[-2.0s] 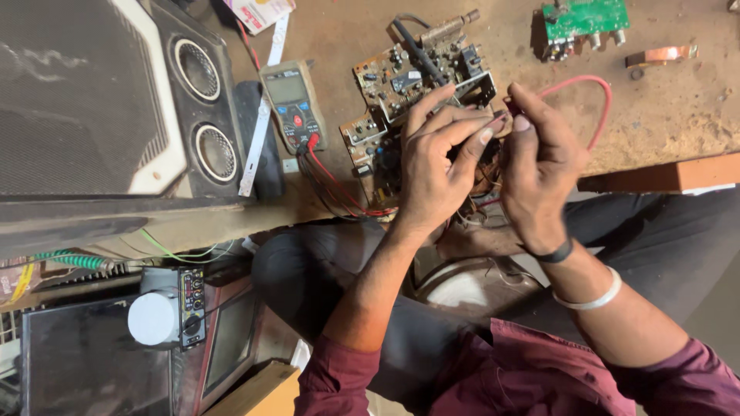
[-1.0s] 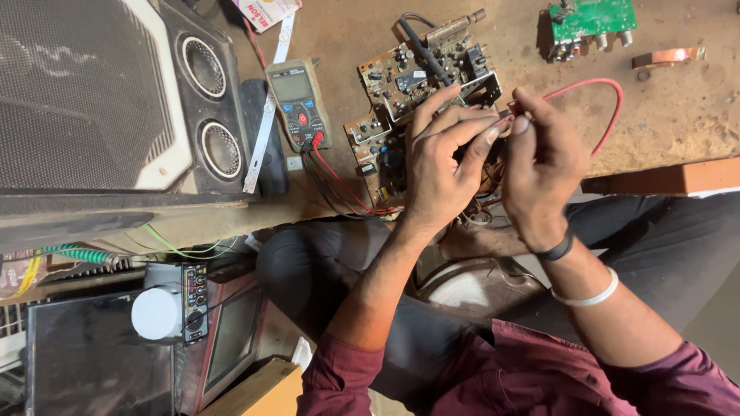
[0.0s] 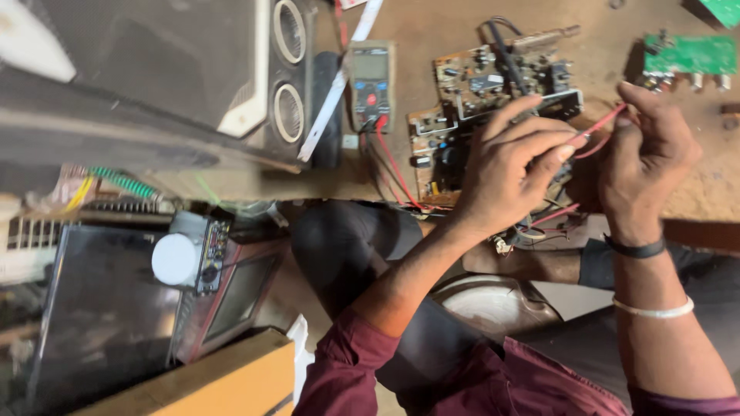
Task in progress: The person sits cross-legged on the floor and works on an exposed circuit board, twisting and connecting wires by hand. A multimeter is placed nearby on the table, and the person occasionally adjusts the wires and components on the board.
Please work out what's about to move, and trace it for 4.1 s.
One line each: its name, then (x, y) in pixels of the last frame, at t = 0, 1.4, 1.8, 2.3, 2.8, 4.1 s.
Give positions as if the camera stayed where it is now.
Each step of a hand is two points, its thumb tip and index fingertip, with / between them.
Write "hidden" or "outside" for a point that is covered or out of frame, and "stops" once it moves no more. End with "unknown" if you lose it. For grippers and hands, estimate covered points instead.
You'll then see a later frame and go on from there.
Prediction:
red wire: (607, 118) (618, 128) (625, 125) (618, 119) (623, 121) (671, 106)
left hand: (570, 145)/(577, 130) (666, 251)/(664, 184) (579, 173)/(584, 119) (572, 165)/(589, 118) (578, 141)/(611, 126) (570, 140)/(586, 126)
right hand: (632, 113)/(626, 88) (640, 144)/(647, 116) (647, 128)/(657, 102) (637, 125)/(650, 96) (641, 122)/(655, 94) (620, 125)/(615, 116)

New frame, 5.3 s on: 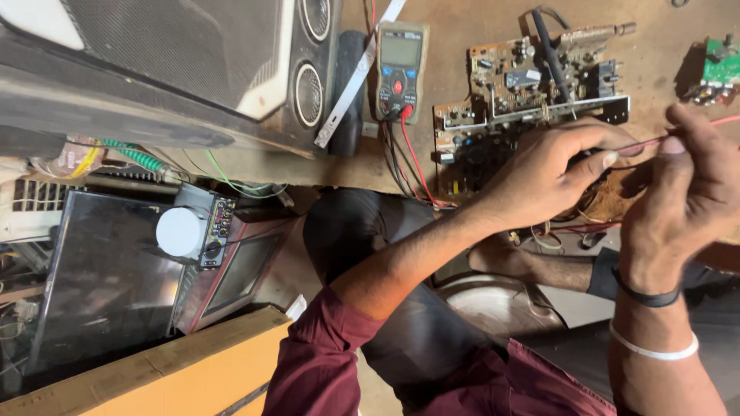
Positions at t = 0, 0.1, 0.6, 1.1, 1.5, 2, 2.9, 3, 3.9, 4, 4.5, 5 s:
red wire: (651, 142) (714, 139) outside (685, 144) (654, 147) (662, 157) (659, 153) (660, 156) (667, 155) (666, 155) (661, 153) (656, 154)
left hand: (612, 161)/(626, 147) (612, 159)/(623, 146) (609, 158)/(618, 145) (612, 162)/(623, 153) (602, 163)/(623, 152) (636, 173)/(621, 167) (649, 168)/(600, 160) (651, 167)/(605, 154) (656, 168)/(599, 162) (654, 167)/(600, 163) (651, 171)/(597, 166) (644, 172)/(595, 167)
right hand: (661, 157)/(660, 133) (645, 157)/(642, 129) (638, 160)/(645, 120) (702, 153)/(701, 127) (690, 151)/(674, 148) (694, 165)/(679, 171) (693, 151)/(680, 156) (692, 152)/(678, 154) (698, 153)/(682, 161) (697, 153)/(682, 161) (692, 154)/(682, 161) (691, 151)/(682, 163)

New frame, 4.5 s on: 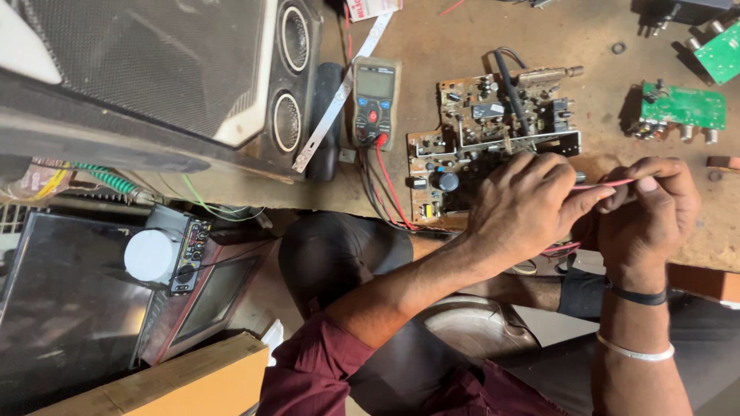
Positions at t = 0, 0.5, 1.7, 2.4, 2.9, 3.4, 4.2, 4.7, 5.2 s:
left hand: (609, 199)/(562, 193) (603, 200)/(560, 194) (602, 198)/(568, 193) (589, 194)/(562, 187) (588, 198)/(557, 197) (597, 203)/(559, 192) (598, 197)/(560, 187) (608, 203)/(558, 195) (611, 201)/(558, 198)
right hand: (644, 185)/(636, 190) (644, 182)/(636, 192) (662, 161)/(649, 159) (645, 165)/(631, 166) (644, 168)/(635, 163) (639, 179)/(641, 181) (635, 170)/(641, 171) (632, 163)/(640, 164) (630, 164)/(642, 165)

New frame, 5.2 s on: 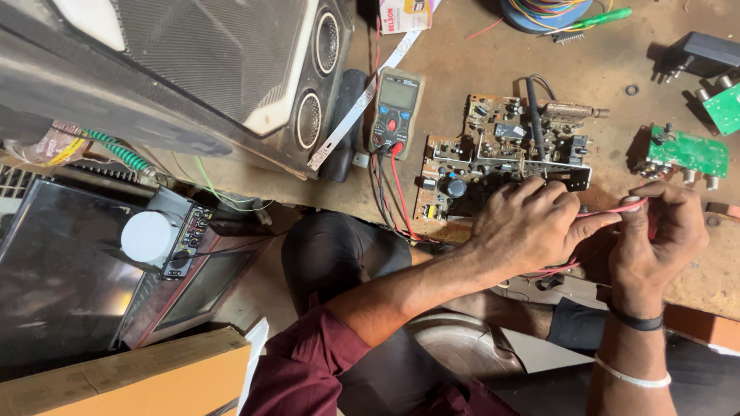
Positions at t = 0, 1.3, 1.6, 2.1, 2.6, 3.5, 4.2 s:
red wire: (624, 208) (621, 202) (620, 205) (627, 221) (627, 219) (605, 228) (554, 237)
large brown circuit board: (506, 166) (506, 166) (506, 166) (506, 166) (506, 166) (506, 166) (521, 154)
left hand: (612, 226)/(560, 219) (611, 222)/(562, 216) (609, 225)/(562, 217) (611, 233)/(556, 219) (598, 217)/(561, 213) (593, 215)/(568, 200) (552, 220)/(551, 202)
right hand: (632, 193)/(643, 196) (628, 195)/(632, 198) (629, 195)/(633, 197) (643, 224)/(642, 217) (653, 229)/(643, 220) (619, 233)/(608, 232) (565, 252)/(560, 250)

